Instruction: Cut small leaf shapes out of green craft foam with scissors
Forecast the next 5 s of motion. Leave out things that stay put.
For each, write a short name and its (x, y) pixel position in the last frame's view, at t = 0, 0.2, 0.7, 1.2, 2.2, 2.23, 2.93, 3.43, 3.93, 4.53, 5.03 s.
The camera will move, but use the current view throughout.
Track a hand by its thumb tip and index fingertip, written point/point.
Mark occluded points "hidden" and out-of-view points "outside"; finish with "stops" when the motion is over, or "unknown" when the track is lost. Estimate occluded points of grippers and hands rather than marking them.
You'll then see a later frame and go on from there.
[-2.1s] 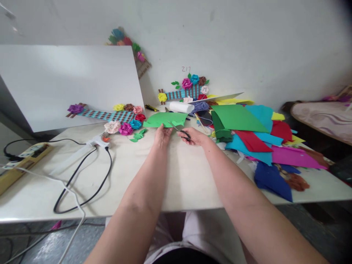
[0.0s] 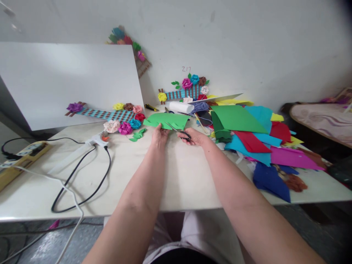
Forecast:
green craft foam sheet: (167, 120) (167, 121) (168, 121) (172, 120) (173, 119) (173, 120) (174, 121) (176, 120) (178, 120) (184, 109) (184, 110)

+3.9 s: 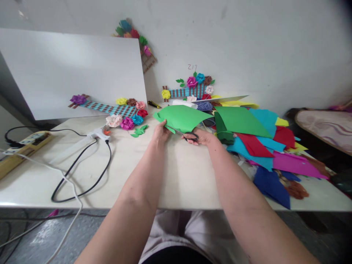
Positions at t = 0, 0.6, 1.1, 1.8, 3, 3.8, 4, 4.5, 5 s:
green craft foam sheet: (181, 118) (187, 108) (187, 108) (188, 109) (186, 111) (186, 110) (185, 109) (184, 111) (187, 117)
left hand: (166, 121)/(166, 117) (168, 121)/(167, 117) (167, 121)/(167, 118) (168, 121)/(169, 118) (167, 120)/(168, 118) (166, 121)/(166, 118) (166, 120)/(167, 118) (165, 121)/(167, 117) (171, 120)/(173, 121)
right hand: (182, 137)/(183, 139) (183, 138)/(183, 141) (180, 138)/(181, 141) (181, 139)/(182, 142) (182, 142)/(186, 143) (183, 143)/(189, 143) (183, 142)/(189, 143) (183, 142)/(190, 143) (179, 137)/(187, 137)

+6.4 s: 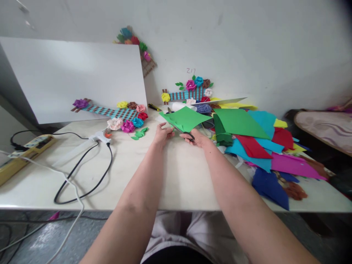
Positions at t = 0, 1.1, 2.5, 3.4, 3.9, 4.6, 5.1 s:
green craft foam sheet: (185, 119) (189, 124) stops
black-handled scissors: (185, 133) (184, 135) (182, 133) (183, 133) (182, 133) (182, 132) (190, 115)
left hand: (174, 127)/(166, 122) (175, 131)/(173, 124) (174, 130)/(172, 124) (174, 133)/(173, 123) (176, 133)/(174, 125) (175, 133)/(172, 121) (173, 129)/(169, 125)
right hand: (179, 137)/(186, 137) (183, 137)/(184, 139) (180, 136)/(184, 140) (184, 134)/(183, 138) (183, 132)/(183, 138) (182, 130)/(181, 134) (197, 110)/(181, 119)

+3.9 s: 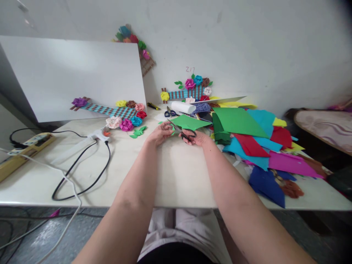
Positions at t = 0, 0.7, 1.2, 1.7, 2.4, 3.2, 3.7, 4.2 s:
black-handled scissors: (180, 131) (180, 130) (187, 114) (181, 125) (178, 129) stops
small green foam leaf: (173, 131) (172, 131) (168, 126) (168, 127) (169, 128) stops
right hand: (181, 131)/(181, 137) (180, 129)/(179, 132) (194, 108)/(178, 118) (175, 127)/(180, 128) (175, 135)/(178, 132) stops

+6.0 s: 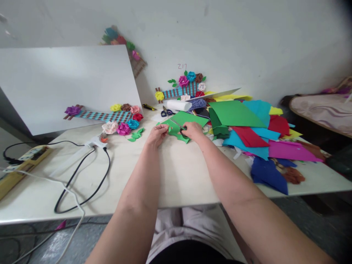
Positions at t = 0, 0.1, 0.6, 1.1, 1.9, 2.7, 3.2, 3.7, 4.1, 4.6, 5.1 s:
right hand: (178, 132)/(183, 128) (179, 132)/(183, 128) (185, 133)/(183, 130) (172, 129)/(170, 131) (171, 129)/(170, 131) (171, 129)/(170, 132) (174, 130)/(172, 132) (171, 129)/(171, 131) (169, 129)/(170, 131) (169, 130)/(170, 132) (167, 131)/(170, 133)

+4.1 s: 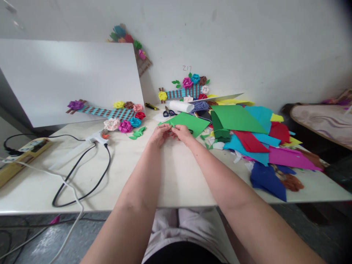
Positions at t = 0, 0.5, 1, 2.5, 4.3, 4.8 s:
left hand: (172, 127)/(169, 128) (173, 127)/(167, 128) (170, 125)/(166, 128) (173, 124)/(171, 129) (161, 123)/(160, 126) (143, 128)/(141, 126)
right hand: (171, 129)/(171, 132) (171, 130)/(172, 133) (169, 131)/(172, 134) (170, 127)/(173, 130) (174, 125)/(175, 129) (181, 123)/(181, 127)

